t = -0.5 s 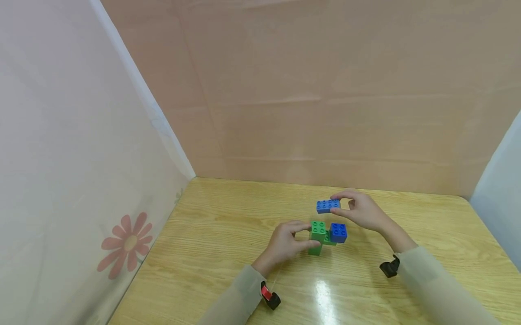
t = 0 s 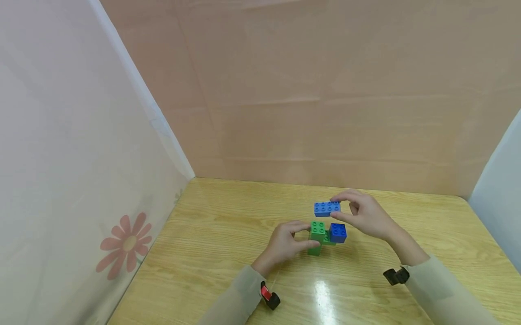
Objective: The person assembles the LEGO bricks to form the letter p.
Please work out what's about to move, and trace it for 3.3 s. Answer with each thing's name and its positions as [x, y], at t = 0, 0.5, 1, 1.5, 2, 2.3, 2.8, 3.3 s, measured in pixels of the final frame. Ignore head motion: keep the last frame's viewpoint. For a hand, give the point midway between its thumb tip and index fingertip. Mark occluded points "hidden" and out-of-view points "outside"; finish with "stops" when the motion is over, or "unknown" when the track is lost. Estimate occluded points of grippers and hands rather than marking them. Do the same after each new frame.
light blue 2x4 LEGO brick: [327, 209] [328, 214] [327, 219] [326, 223] stops
right hand: [337, 211] [339, 217] [337, 224] [337, 229] [336, 231] [336, 231] [338, 231] [347, 235]

